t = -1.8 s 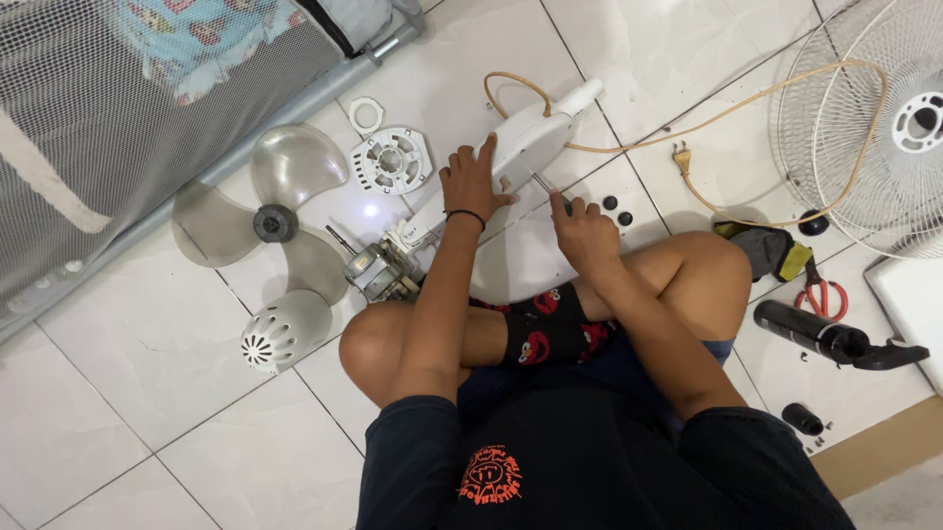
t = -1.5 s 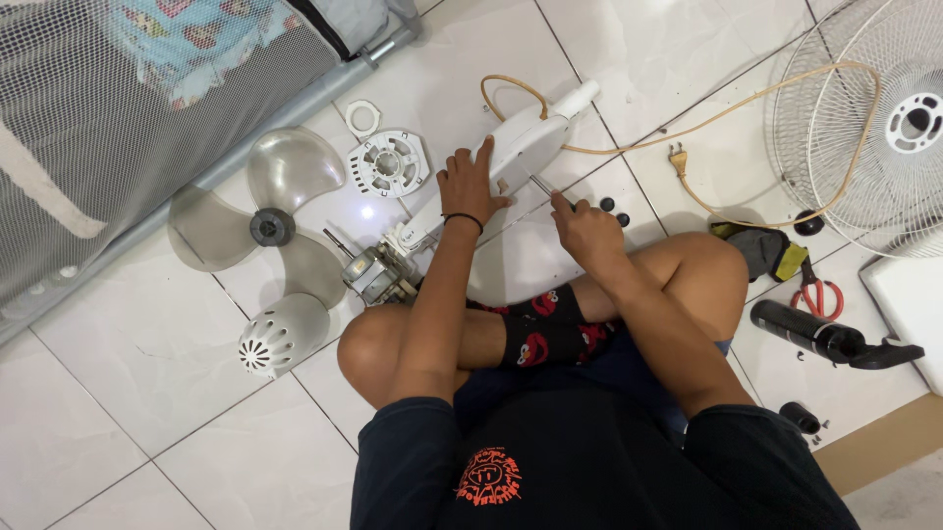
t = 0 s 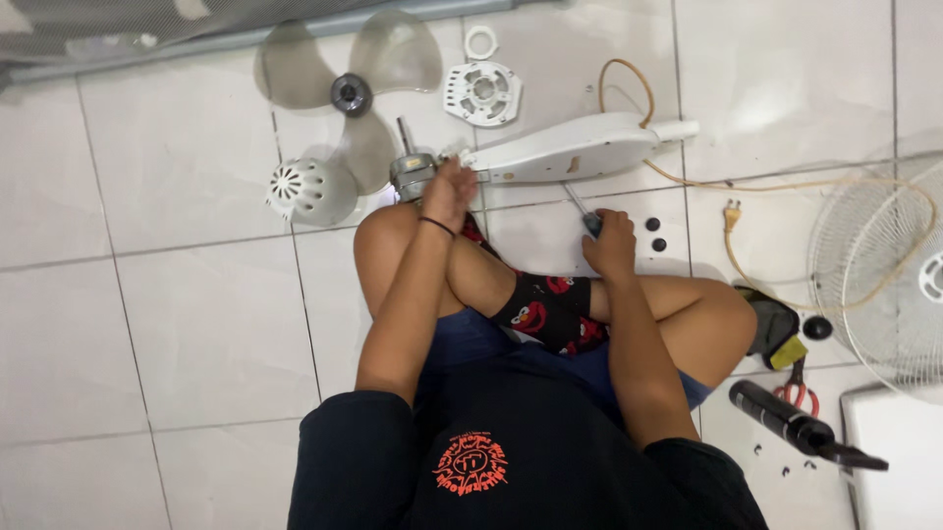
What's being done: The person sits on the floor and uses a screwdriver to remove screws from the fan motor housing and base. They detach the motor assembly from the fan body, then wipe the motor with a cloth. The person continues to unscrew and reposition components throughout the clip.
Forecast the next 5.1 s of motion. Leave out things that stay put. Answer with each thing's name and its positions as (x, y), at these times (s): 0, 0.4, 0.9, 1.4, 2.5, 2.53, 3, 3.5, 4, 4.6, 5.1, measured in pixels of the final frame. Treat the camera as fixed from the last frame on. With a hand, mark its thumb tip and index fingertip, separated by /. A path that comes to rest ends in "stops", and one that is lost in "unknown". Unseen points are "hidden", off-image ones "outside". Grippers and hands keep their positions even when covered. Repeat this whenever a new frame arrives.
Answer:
white fan body with metal motor: (528, 159) (525, 152) (555, 127) (479, 104) (491, 60) (494, 46) (565, 16) outside (621, 2) (662, 14) (666, 12)
green-handled screwdriver: (586, 215) (616, 209) stops
grey and yellow cloth: (775, 327) (775, 327) (787, 313) (812, 301) (600, 229) (601, 218) (596, 129) (595, 116) (671, 112) (678, 128) (683, 126)
left hand: (454, 154)/(466, 160) (477, 139)/(480, 157) (506, 124)/(489, 97) (492, 92)/(469, 59) (553, 119)/(532, 74) (560, 120)/(539, 70) (608, 112)/(597, 39) (615, 89)/(610, 44) (634, 114)/(641, 54) (663, 113)/(665, 57) (657, 95)/(661, 70)
right hand: (587, 233)/(598, 209) (615, 223)/(627, 212) (778, 303)/(812, 316) (842, 318)/(844, 326) (623, 238)/(620, 198) (627, 232)/(625, 184) (571, 96)/(578, 64) (590, 92)/(589, 65) (708, 84)/(704, 64) (726, 96)/(724, 70) (700, 95)/(716, 81)

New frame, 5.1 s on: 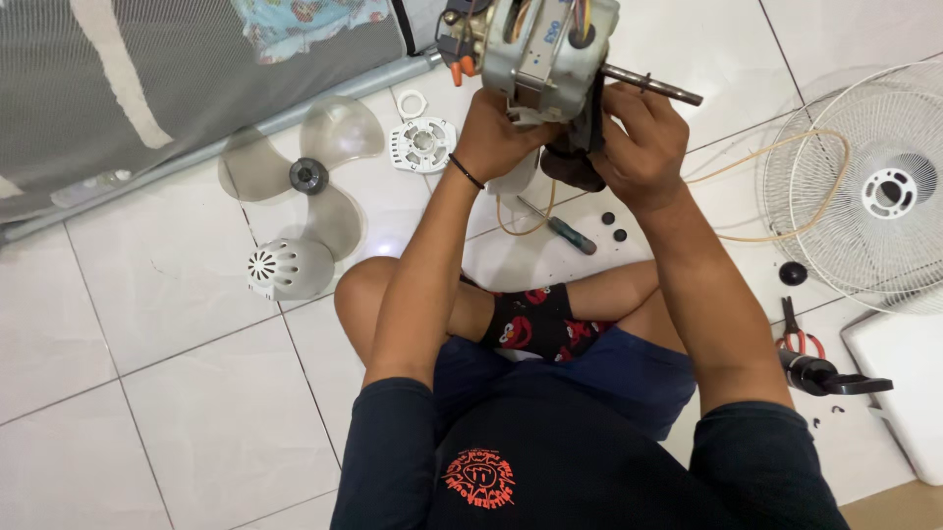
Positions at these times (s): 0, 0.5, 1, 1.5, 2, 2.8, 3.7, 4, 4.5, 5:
white fan body with metal motor: (542, 66) (557, 58) (570, 47) (521, 52) (518, 69) (503, 75) (536, 68) (511, 71) (527, 80) (497, 70)
grey and yellow cloth: (579, 147) (567, 155) (533, 140) (563, 150) (545, 133) (546, 160) (528, 208) (525, 176) (559, 173) (539, 102)
left hand: (557, 130)/(555, 110) (562, 128)/(553, 101) (548, 108)/(561, 97) (539, 120)/(520, 93) (532, 151)/(535, 122) (528, 142)/(517, 129) (524, 133)/(543, 113) (513, 144)/(522, 121) (540, 143)/(525, 141) (522, 140)/(504, 118)
right hand: (586, 121)/(592, 107) (596, 125)/(589, 105) (538, 135)/(525, 104) (581, 135)/(591, 112) (546, 150)/(545, 133) (554, 112)/(547, 96) (530, 133)/(535, 147) (532, 150)/(533, 149) (604, 130)/(608, 110) (540, 119)/(538, 102)

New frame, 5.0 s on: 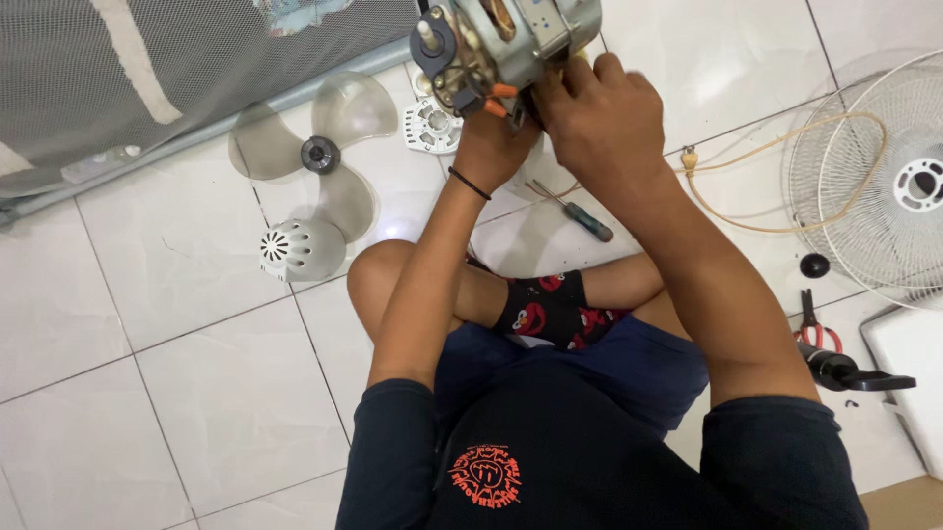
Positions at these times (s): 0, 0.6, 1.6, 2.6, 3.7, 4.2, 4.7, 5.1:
white fan body with metal motor: (508, 47) (502, 47) (502, 41) (524, 90) (506, 122) (516, 130) (528, 138) (551, 88)
grey and yellow cloth: (551, 81) (534, 149) (574, 121) (583, 159) (582, 181) stops
left hand: (534, 122)/(515, 98) (512, 121)/(515, 96) (541, 111)/(523, 74) (551, 153)/(539, 79) (530, 146)/(515, 99) unknown
right hand: (552, 99)/(550, 81) (535, 116)/(531, 105) (550, 81)/(565, 47) (581, 159)/(596, 119) (575, 183)/(589, 144) unknown

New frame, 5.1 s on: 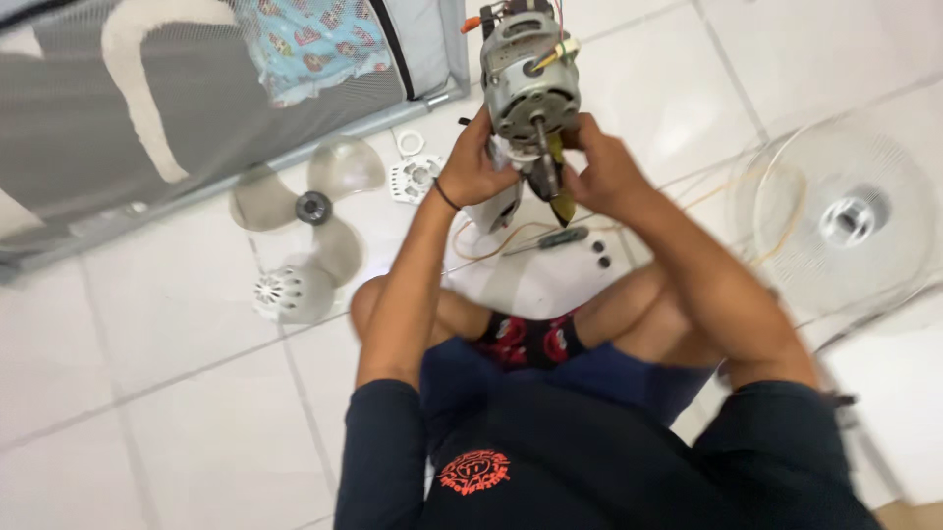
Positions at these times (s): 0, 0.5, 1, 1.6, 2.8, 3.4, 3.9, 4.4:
white fan body with metal motor: (523, 100) (504, 89) (502, 86) (516, 91) (509, 110) (505, 124) (494, 119) (502, 117)
grey and yellow cloth: (557, 174) (525, 175) (503, 189) (547, 168) (551, 164) (548, 184) (532, 186) (530, 183)
left hand: (522, 165)/(511, 92) (512, 148)/(510, 116) (513, 140)/(486, 102) (527, 151)/(486, 114) (511, 154)/(499, 139) (529, 171)/(506, 145) stops
right hand: (556, 157)/(558, 126) (537, 147)/(540, 151) (517, 168)/(519, 168) (545, 161)/(550, 159) (564, 157)/(573, 133) (557, 147)/(545, 136) (529, 153)/(520, 129) (521, 157)/(521, 139)

